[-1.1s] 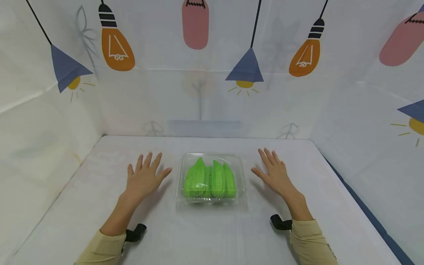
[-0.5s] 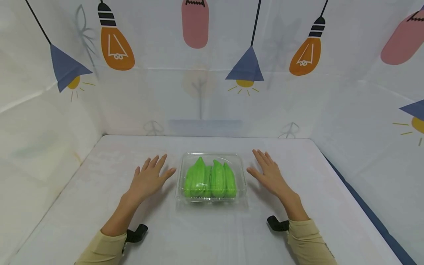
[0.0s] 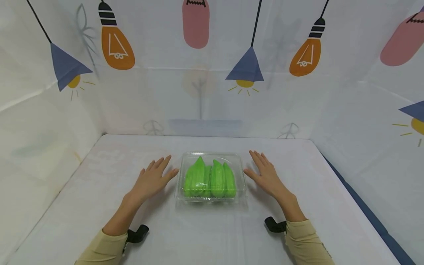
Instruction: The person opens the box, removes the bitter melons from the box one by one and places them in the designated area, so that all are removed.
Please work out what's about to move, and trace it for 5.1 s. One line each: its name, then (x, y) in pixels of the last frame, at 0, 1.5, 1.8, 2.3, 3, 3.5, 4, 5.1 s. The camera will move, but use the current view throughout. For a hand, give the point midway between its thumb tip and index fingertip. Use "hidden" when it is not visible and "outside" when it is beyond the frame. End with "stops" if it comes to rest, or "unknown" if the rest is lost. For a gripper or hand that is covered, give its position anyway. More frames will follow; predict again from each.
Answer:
left hand: (171, 164) (177, 168) (178, 169) (178, 171) (179, 171) (178, 172) (177, 178) (176, 181)
right hand: (249, 162) (244, 169) (244, 169) (245, 171) (244, 173) (244, 176) (244, 181) (242, 179)

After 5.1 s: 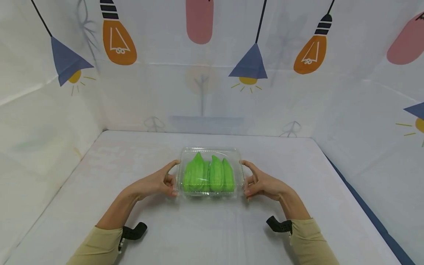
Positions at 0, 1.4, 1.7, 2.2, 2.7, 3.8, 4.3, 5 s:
right hand: (244, 178) (244, 182) (244, 183) (245, 185) (246, 187) (247, 191) stops

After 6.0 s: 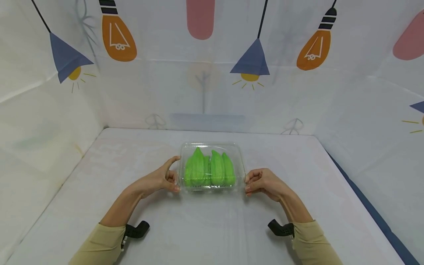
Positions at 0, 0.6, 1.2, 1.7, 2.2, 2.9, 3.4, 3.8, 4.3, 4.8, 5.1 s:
left hand: (179, 174) (179, 173) (179, 174) (179, 175) (179, 176) (179, 180) (177, 185) stops

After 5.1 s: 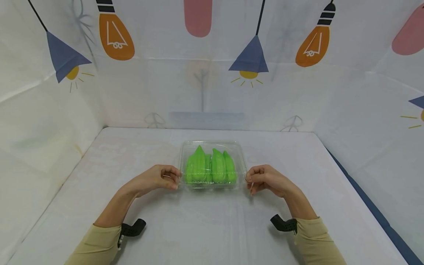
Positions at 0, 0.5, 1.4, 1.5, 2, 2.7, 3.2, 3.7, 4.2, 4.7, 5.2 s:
left hand: (178, 183) (179, 184) (178, 175) (178, 173) (181, 165) stops
right hand: (248, 184) (250, 183) (251, 183) (251, 183) (254, 183) (255, 179) (254, 170) (257, 162) (256, 153) (253, 148) (253, 146)

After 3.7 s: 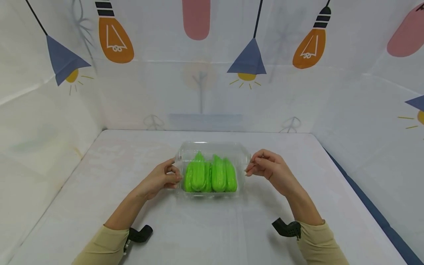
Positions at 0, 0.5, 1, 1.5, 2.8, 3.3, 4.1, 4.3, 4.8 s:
left hand: (179, 167) (181, 168) (181, 168) (181, 169) (182, 169) (183, 170) (184, 173) stops
right hand: (255, 163) (254, 153) (252, 149) (251, 147) (248, 147) (247, 147) (248, 148) stops

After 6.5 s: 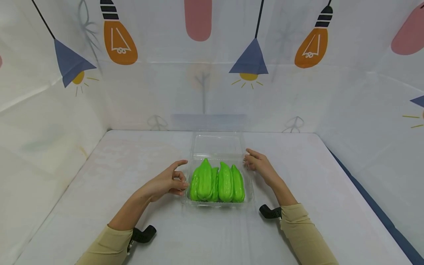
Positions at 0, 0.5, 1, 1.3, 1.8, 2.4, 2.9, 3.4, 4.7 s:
green bitter melon: (225, 182) (225, 182) (225, 182) (225, 182) (225, 182) (225, 182) (224, 181) (227, 181) (237, 157)
right hand: (248, 153) (252, 148) (247, 147) (238, 154) (226, 169) (221, 177) (216, 181) (224, 179) (238, 156)

